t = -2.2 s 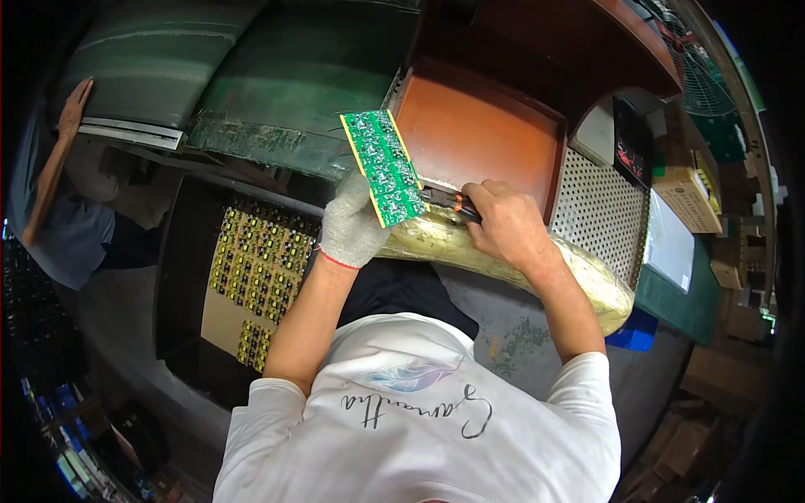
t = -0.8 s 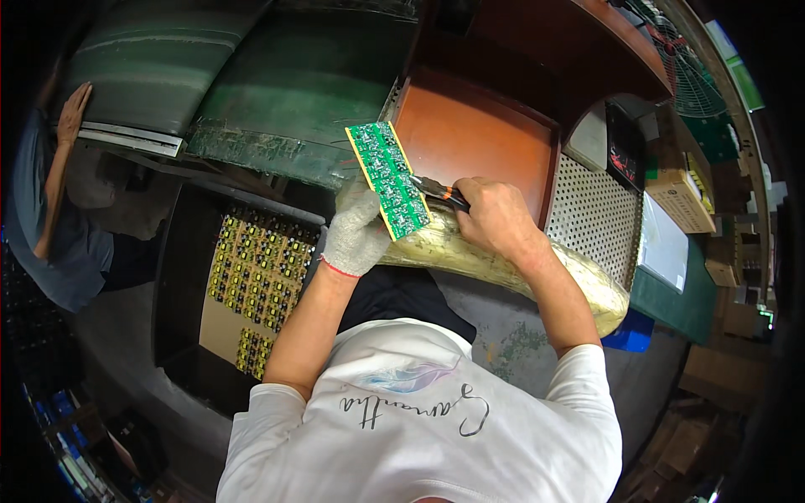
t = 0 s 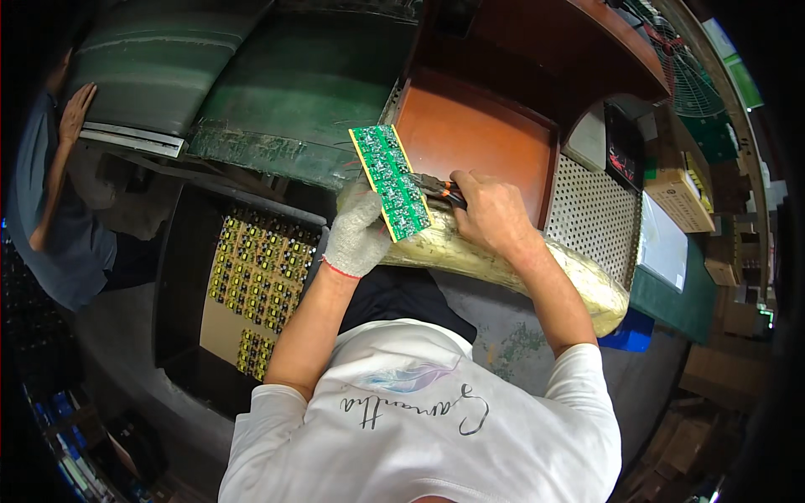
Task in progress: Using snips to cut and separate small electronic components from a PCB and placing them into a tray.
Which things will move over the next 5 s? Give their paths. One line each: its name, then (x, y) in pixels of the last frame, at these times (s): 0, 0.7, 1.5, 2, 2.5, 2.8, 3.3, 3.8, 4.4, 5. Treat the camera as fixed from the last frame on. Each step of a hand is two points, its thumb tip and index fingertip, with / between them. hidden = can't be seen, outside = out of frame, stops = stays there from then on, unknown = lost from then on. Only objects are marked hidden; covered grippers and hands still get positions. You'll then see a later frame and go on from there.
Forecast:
green circuit board panel with yellow components: (390, 182) (391, 184) (393, 186) (394, 188) (399, 189) (396, 191) (393, 194) (297, 221) (220, 331) (234, 336)
black and orange snips: (444, 190) (440, 171) (440, 168) (434, 152) (433, 154) (436, 151) (439, 150) (485, 128) (480, 122) (479, 123)
left hand: (375, 193)/(399, 168) (378, 195)/(402, 167) (385, 196)/(408, 166) (384, 200)/(404, 169) (391, 201)/(406, 171) (382, 203)/(404, 170) (373, 204)/(398, 168) (286, 230)/(315, 193) (230, 343)/(211, 322) (236, 351)/(227, 330)
right hand: (463, 203)/(467, 193) (459, 189)/(462, 174) (458, 186)/(457, 168) (452, 168)/(455, 156) (451, 174)/(452, 159) (456, 170)/(454, 149) (457, 166)/(455, 148) (477, 136)/(479, 129) stops

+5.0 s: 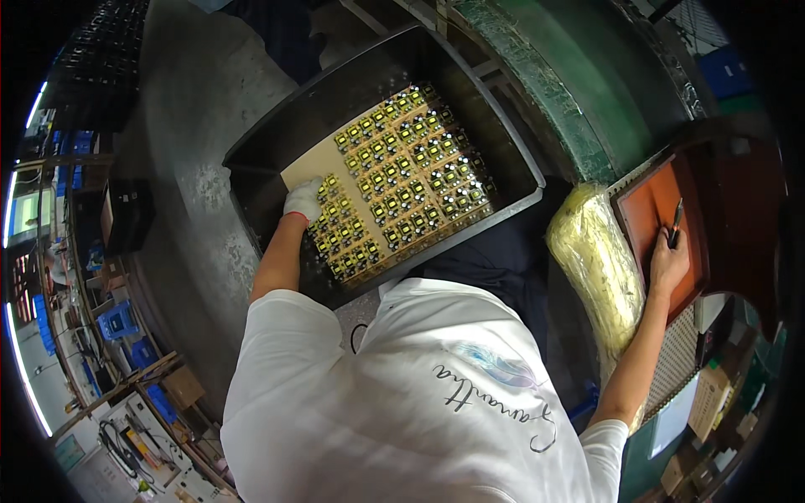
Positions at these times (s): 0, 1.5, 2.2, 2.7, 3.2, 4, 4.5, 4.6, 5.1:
black and orange snips: (675, 226) (691, 241) (698, 242) (710, 272) (718, 280) (715, 270) (705, 252) (706, 254) (699, 241)
left hand: (312, 204)/(319, 179) (640, 223)/(640, 218) (636, 230)/(634, 225) (633, 241)/(634, 233) (638, 252)/(639, 241) (634, 253)/(635, 244) (637, 245)/(636, 237) (631, 243)/(632, 236) (629, 241)/(625, 237)
right hand: (666, 228)/(671, 229) (675, 233)/(675, 227) (685, 233)/(684, 225) (701, 256)/(703, 249) (706, 262)/(706, 259) (702, 259)/(703, 253) (693, 242)/(689, 239) (692, 243)/(689, 240) (687, 235)/(685, 231)

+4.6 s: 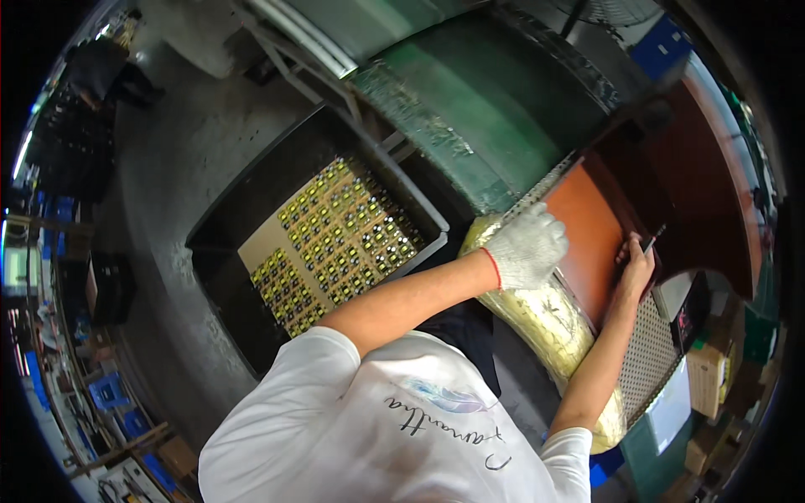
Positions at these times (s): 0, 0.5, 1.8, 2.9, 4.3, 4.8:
left hand: (549, 259)/(550, 252) (546, 258)/(541, 255) (543, 276)/(540, 268) (544, 275)/(540, 268) (393, 93)/(396, 82) outside

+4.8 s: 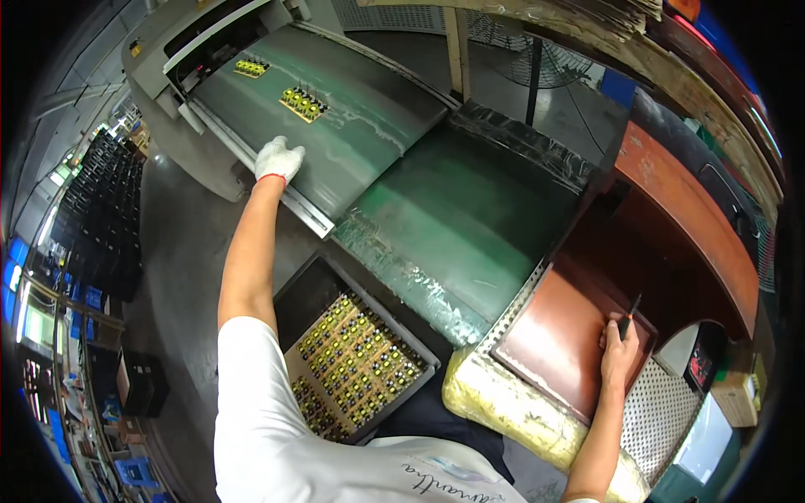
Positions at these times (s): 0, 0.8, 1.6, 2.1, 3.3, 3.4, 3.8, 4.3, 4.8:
black and orange snips: (628, 317) (636, 331) (629, 317) (617, 308) (525, 398) (525, 398) (528, 396) (528, 391) (529, 377)
green circuit board panel with yellow components: (303, 103) (334, 94) (417, 158) (480, 360) (482, 378) stops
left hand: (301, 147)/(283, 140) (356, 110)/(320, 87) (406, 174)/(399, 146) (443, 329)/(494, 332) (466, 348)/(493, 348) (466, 347)/(492, 347) (461, 345)/(497, 339) unknown
right hand: (613, 321)/(611, 317) (617, 336)/(614, 334) (612, 321)/(608, 318) (599, 320)/(604, 312) (533, 417)/(541, 406) (533, 417)/(541, 406) (535, 415)/(542, 401) (536, 411)/(543, 398) (538, 398)/(545, 385)

